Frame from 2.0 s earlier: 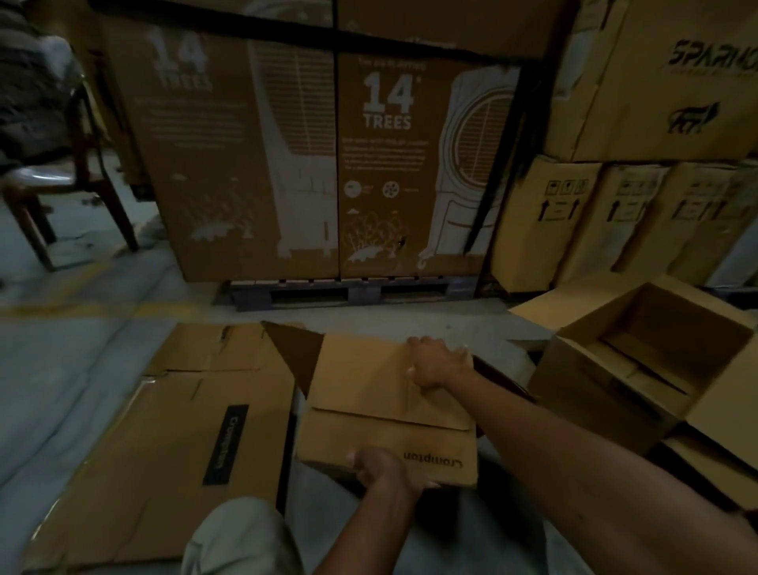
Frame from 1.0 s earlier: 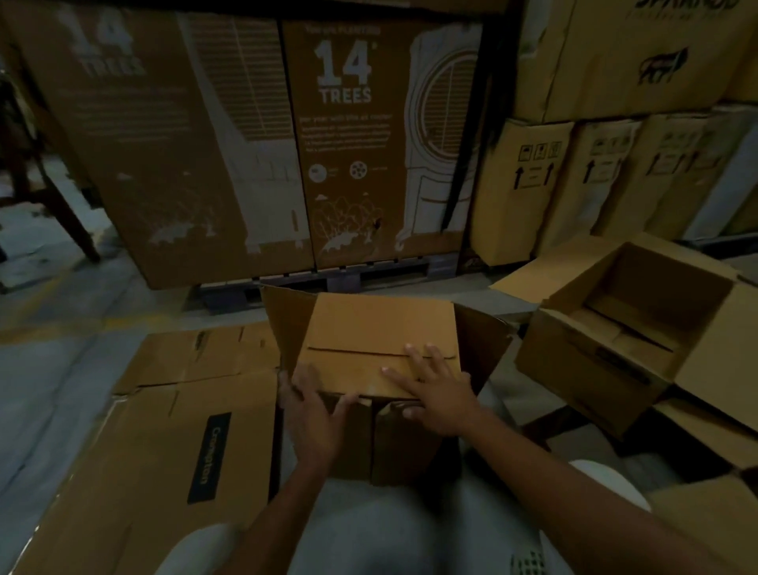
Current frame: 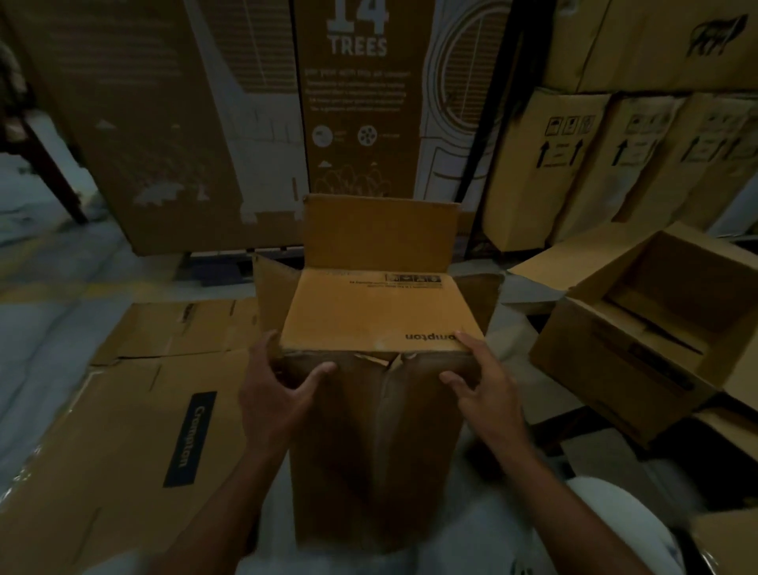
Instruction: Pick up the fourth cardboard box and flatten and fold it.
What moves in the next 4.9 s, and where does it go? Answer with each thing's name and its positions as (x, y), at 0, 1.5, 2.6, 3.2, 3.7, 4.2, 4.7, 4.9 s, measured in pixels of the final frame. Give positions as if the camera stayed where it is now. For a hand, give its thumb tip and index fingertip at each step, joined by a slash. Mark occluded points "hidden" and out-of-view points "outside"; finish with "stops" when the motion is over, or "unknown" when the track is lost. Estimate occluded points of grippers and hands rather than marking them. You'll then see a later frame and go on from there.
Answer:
brown Crompton cardboard box: (379, 373) (380, 395) (385, 395) (388, 395) (387, 416) (385, 409) (392, 427) (391, 436)
left hand: (331, 367)/(279, 329) (367, 467)/(320, 421) (317, 483)/(319, 482) (367, 423)/(354, 436) (339, 503)/(321, 489) (368, 512)/(352, 510) (369, 526)/(353, 517) (360, 529)/(355, 523)
right hand: (443, 374)/(456, 329) (406, 485)/(428, 424) (456, 476)/(450, 483) (448, 451)/(452, 464) (437, 488)/(434, 488) (397, 551)/(408, 502) (391, 539)/(400, 493) (416, 514)/(420, 491)

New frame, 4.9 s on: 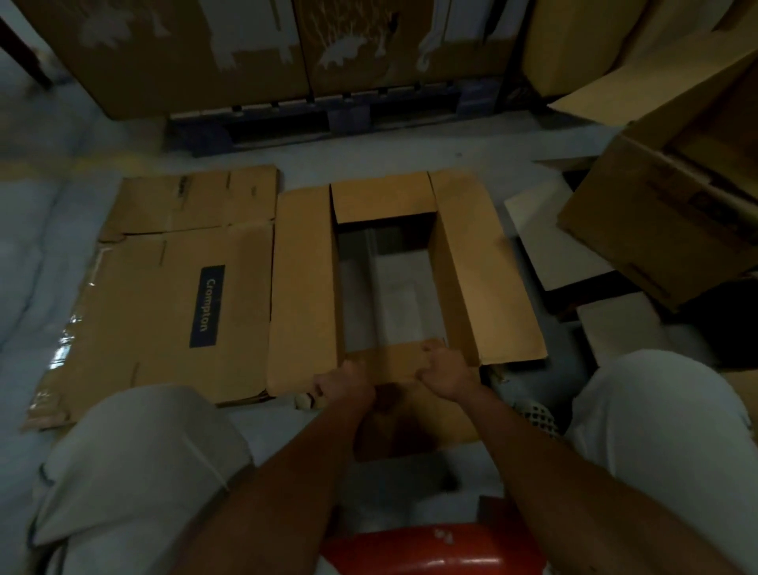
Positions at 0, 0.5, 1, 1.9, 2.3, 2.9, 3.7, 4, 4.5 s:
brown Crompton cardboard box: (394, 302) (394, 300) (390, 303) (385, 278) (390, 292) (395, 298) (453, 174) (460, 119) (452, 89)
left hand: (363, 383)/(359, 378) (352, 329)/(328, 306) (342, 324)/(335, 310) (353, 329)/(345, 310) (357, 332)/(348, 309) (358, 344)/(335, 321) (466, 94)/(487, 105) outside outside
right hand: (417, 371)/(423, 352) (464, 373)/(477, 343) (442, 350)/(446, 349) (365, 194)/(365, 155) (376, 209)/(381, 174) (478, 343)/(489, 349) outside/(486, 24) (581, 111)/(596, 66) outside

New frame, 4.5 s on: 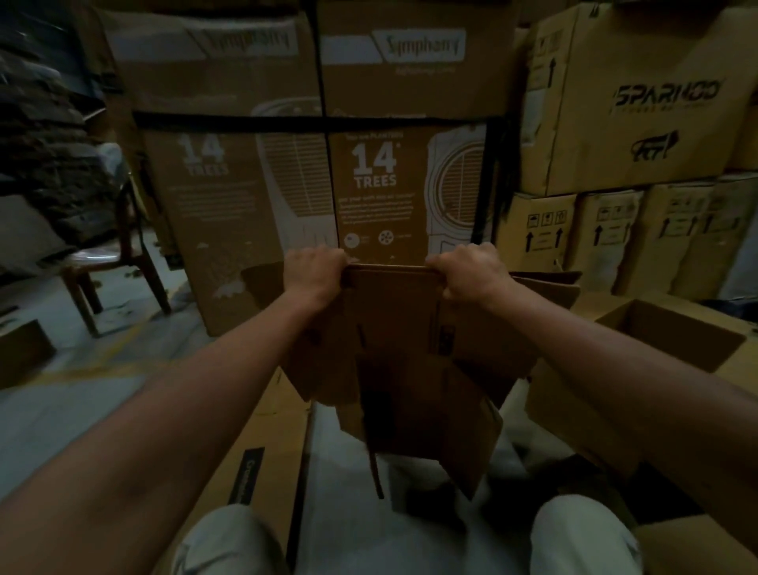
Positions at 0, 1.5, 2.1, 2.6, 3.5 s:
brown Crompton cardboard box: (403, 356) (223, 370) (220, 432) (212, 457) (217, 463)
left hand: (345, 267)/(341, 273) (154, 390)/(162, 377) (152, 490)/(166, 465) (129, 544)/(136, 527) (223, 539)/(226, 523)
right hand: (438, 279)/(423, 262) (265, 383)/(257, 378) (272, 473)/(262, 458) (262, 538)/(248, 521) (249, 530)/(235, 497)

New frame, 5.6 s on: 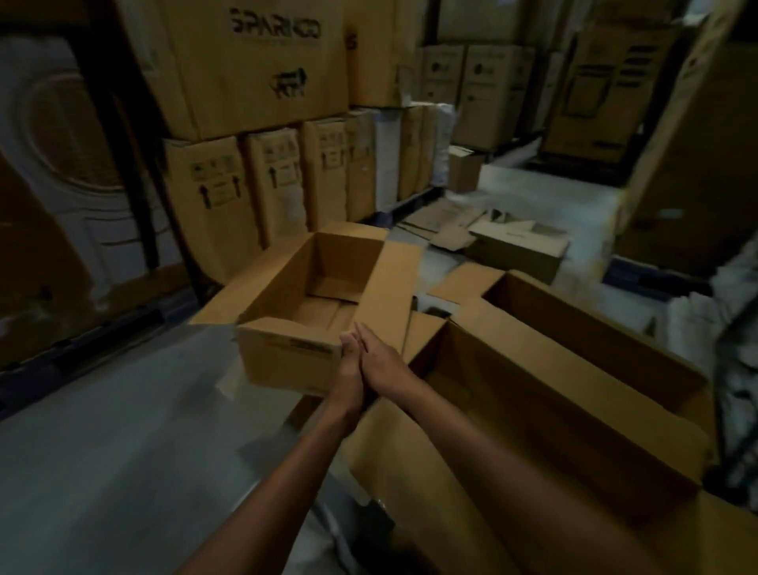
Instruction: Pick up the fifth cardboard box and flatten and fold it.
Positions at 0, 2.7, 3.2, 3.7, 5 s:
brown Crompton cardboard box: (533, 456) (503, 434) (157, 315) outside outside
right hand: (346, 333)/(358, 320) (263, 384)/(264, 388) (145, 372)/(147, 349) outside outside/(11, 497)

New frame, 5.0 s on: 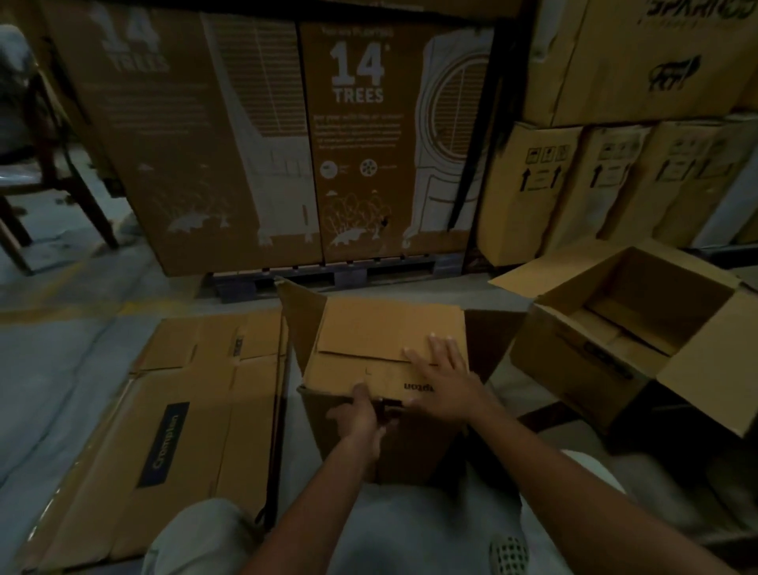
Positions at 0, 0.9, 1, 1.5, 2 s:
brown Crompton cardboard box: (388, 379) (403, 373) (395, 377) (386, 381) (392, 362)
left hand: (360, 381)/(343, 404) (356, 384)/(328, 375) (348, 374)/(319, 371) (344, 373)/(321, 370) (349, 402)/(331, 401)
right hand: (403, 401)/(407, 347) (442, 390)/(450, 350) (436, 376)/(447, 342) (428, 384)/(444, 368) (432, 421)/(443, 407)

